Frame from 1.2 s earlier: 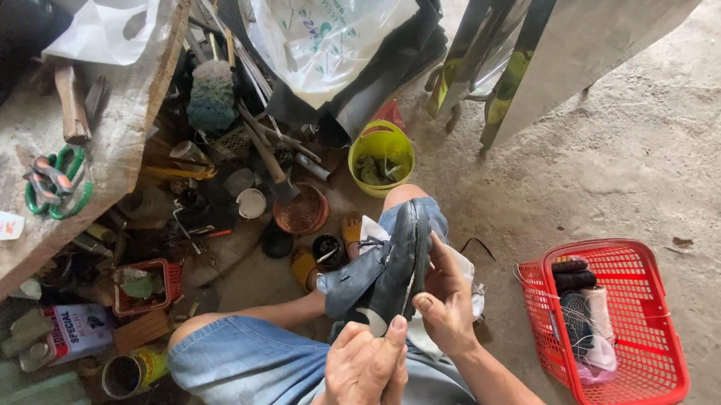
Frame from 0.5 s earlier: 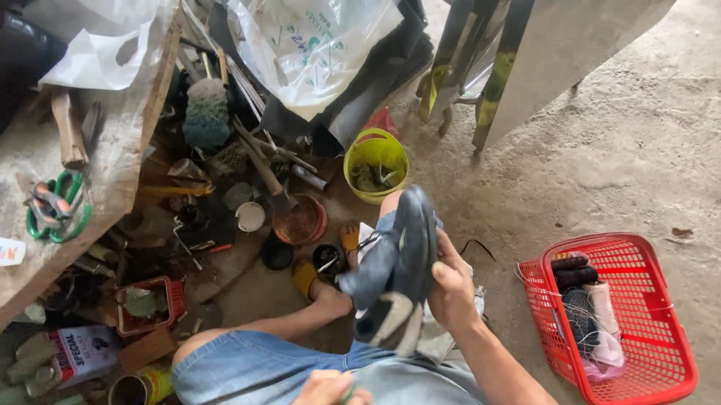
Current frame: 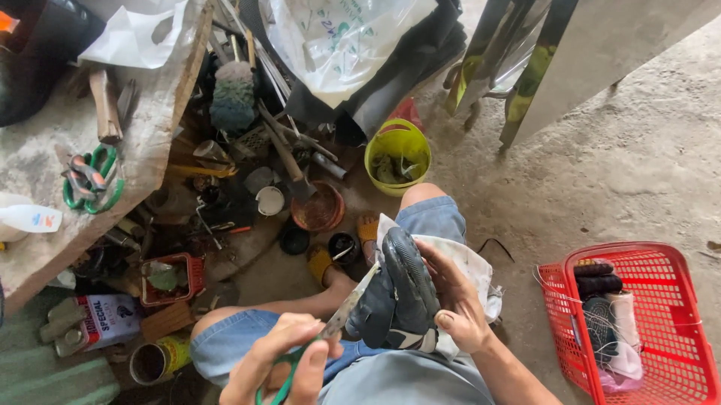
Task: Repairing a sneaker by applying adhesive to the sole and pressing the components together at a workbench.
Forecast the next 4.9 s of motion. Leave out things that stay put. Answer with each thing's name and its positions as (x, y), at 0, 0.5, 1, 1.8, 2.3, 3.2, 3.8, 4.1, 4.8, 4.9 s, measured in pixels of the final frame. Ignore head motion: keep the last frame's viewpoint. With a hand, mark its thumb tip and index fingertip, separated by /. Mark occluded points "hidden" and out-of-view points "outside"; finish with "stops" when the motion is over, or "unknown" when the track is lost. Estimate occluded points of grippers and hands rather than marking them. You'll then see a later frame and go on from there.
black sneaker with white swoosh: (399, 292) (394, 292) (396, 288) (394, 282) (399, 285) (390, 294) (393, 280) (396, 277) (398, 260) (402, 257)
green-handled scissors: (330, 328) (340, 300) (356, 298) (403, 310) (403, 326) (333, 315) (388, 314) (402, 327) (378, 339) (382, 333)
left hand: (320, 340)/(323, 324) (336, 311)/(331, 298) (354, 306)/(352, 297) (414, 328)/(406, 318) (410, 349)/(406, 339) (339, 324)/(338, 307) (401, 341)/(397, 320) (417, 343)/(413, 336) (362, 352)/(370, 342) (365, 348)/(375, 339)
right hand: (441, 316)/(418, 245) (430, 317)/(415, 246) (423, 313)/(419, 244) (416, 275)/(413, 235) (419, 265)/(416, 236) (420, 316)/(410, 250) (410, 287)/(413, 238) (422, 264)/(420, 232) (402, 308)/(449, 242) (403, 308)/(451, 243)

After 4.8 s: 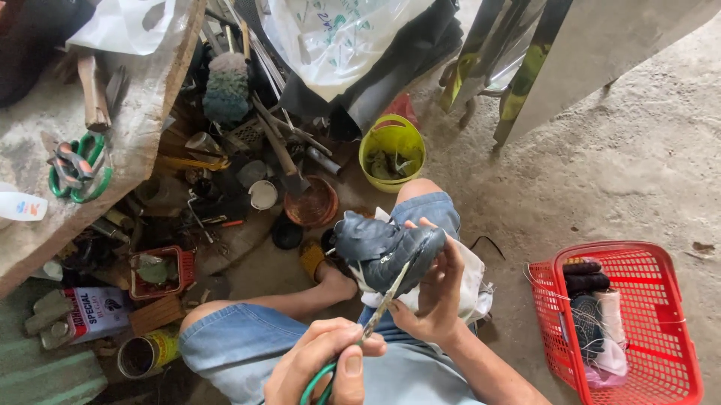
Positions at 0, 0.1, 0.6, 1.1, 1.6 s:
black sneaker with white swoosh: (390, 253) (394, 250) (396, 247) (382, 267) (391, 269)
green-handled scissors: (367, 330) (371, 324) (377, 318) (380, 317) (349, 363)
left hand: (351, 343)/(359, 333) (355, 338)/(364, 330) (358, 331)/(371, 323) (379, 340)/(377, 318) (362, 350)/(363, 336)
right hand: (393, 301)/(441, 236) (394, 301)/(443, 237) (400, 295)/(454, 231) (410, 280)/(408, 227) (425, 241)/(410, 227)

